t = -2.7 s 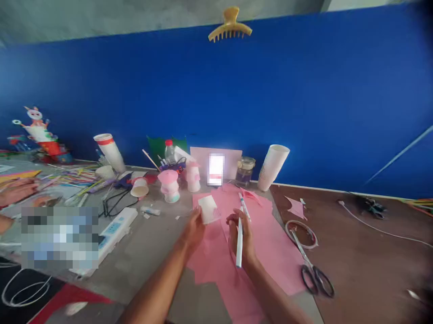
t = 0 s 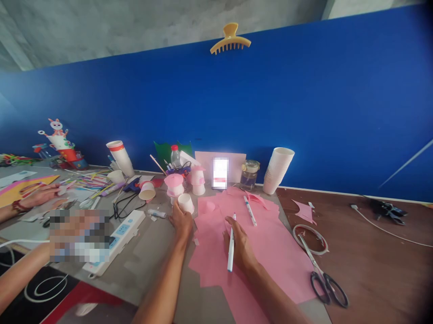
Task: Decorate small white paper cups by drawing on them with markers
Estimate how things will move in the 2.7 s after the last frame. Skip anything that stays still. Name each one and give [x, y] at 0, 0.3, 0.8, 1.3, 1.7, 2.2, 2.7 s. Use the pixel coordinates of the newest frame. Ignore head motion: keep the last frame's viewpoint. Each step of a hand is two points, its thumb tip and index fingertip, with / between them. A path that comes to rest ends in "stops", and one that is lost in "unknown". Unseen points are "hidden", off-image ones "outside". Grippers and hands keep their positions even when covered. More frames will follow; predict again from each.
small white paper cup: [186, 204] [191, 204] [196, 203] [210, 209] [221, 216] [229, 224] [227, 222]
white marker with purple tip: [231, 245] [232, 245] [233, 245] [238, 243] [243, 245] [243, 242] [239, 243]
left hand: [186, 210]/[181, 199] [191, 209]/[183, 199] [199, 209]/[189, 199] [211, 211]/[212, 205] [216, 214]/[218, 207] [223, 217]/[227, 214] [227, 223]/[226, 210]
right hand: [228, 232]/[225, 219] [228, 233]/[225, 219] [228, 232]/[226, 219] [231, 229]/[231, 218] [233, 226]/[234, 216] [237, 230]/[236, 214] [234, 230]/[233, 214]

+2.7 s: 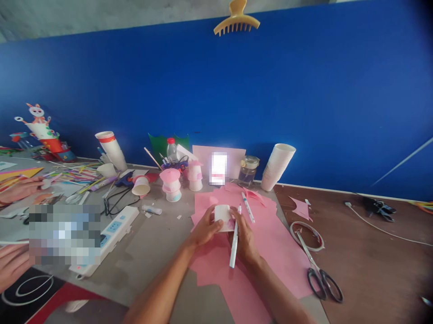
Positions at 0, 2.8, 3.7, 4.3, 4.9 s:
white marker with purple tip: [235, 238] hidden [255, 234] [253, 239] [255, 240]
left hand: [224, 219]/[223, 206] [228, 230]/[225, 210] [222, 216]/[223, 203] [221, 216]/[223, 205] [219, 213]/[222, 207]

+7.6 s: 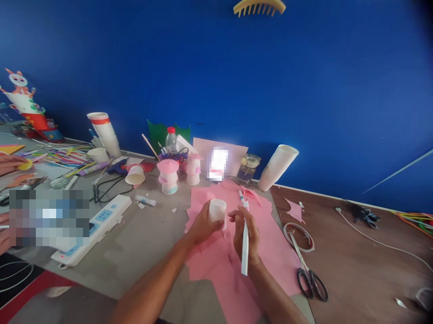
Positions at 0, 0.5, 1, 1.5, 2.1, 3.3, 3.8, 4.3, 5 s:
white marker with purple tip: [245, 243] [238, 236] [248, 233] [232, 237] [233, 236] [234, 240] [244, 242] [250, 244] [250, 240]
left hand: [225, 221]/[220, 205] [227, 226]/[228, 212] [227, 223]/[223, 207] [208, 201]/[219, 202] [213, 205]/[220, 202] [217, 210]/[219, 206] [213, 206]/[218, 205] [216, 209]/[221, 206] [215, 206]/[224, 209]
right hand: [238, 218]/[236, 207] [232, 216]/[231, 209] [244, 211]/[246, 209] [225, 219]/[227, 210] [227, 219]/[226, 210] [229, 220]/[228, 211] [236, 222]/[234, 210] [241, 228]/[229, 217] [239, 224]/[232, 218]

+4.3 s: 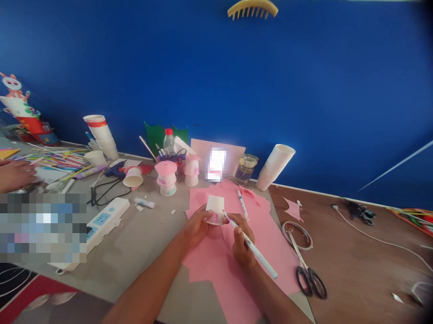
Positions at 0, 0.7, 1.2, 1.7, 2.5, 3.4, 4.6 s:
white marker with purple tip: [249, 243] [249, 239] [252, 238] stops
right hand: [240, 227]/[228, 216] [238, 223]/[231, 217] [236, 221]/[230, 219] stops

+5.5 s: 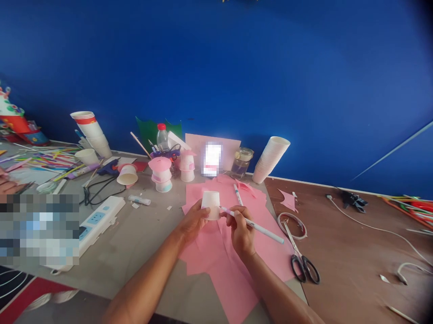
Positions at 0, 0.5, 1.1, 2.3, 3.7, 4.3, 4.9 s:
white marker with purple tip: [251, 224] [244, 230] [244, 230] [240, 230] [241, 230] [243, 228] [244, 226]
right hand: [236, 211]/[230, 215] [230, 214]/[225, 214] [227, 215]/[223, 213] [225, 216]/[221, 213] [225, 216]/[221, 215] [226, 214]/[222, 214] [228, 212]/[224, 213]

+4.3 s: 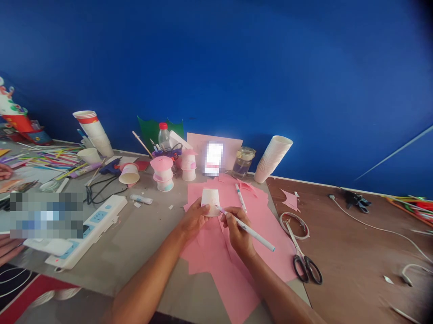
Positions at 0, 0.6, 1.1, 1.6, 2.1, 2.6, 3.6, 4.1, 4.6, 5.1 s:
right hand: [228, 213]/[224, 213] [230, 211]/[226, 212] [231, 210]/[227, 211] [233, 208]/[229, 211] [232, 208]/[228, 209] [232, 209]/[226, 211] [231, 209]/[226, 211] [232, 208]/[228, 212] [230, 209]/[225, 211] [234, 213]/[230, 204]

